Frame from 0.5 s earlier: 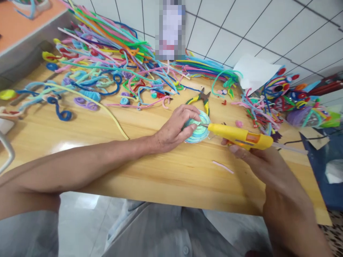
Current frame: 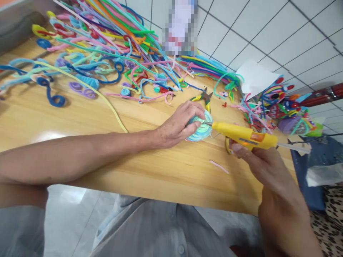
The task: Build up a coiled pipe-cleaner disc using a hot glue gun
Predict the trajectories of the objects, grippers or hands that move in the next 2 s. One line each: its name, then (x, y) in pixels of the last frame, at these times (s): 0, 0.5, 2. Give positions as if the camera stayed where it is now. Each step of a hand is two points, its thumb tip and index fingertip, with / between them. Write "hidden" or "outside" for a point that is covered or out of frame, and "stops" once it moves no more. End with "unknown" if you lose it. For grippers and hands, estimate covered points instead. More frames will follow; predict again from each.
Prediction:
yellow hot glue gun: (247, 136) (247, 136) (298, 151)
right hand: (231, 144)/(231, 147) (232, 145)/(230, 148) (285, 152)/(284, 153)

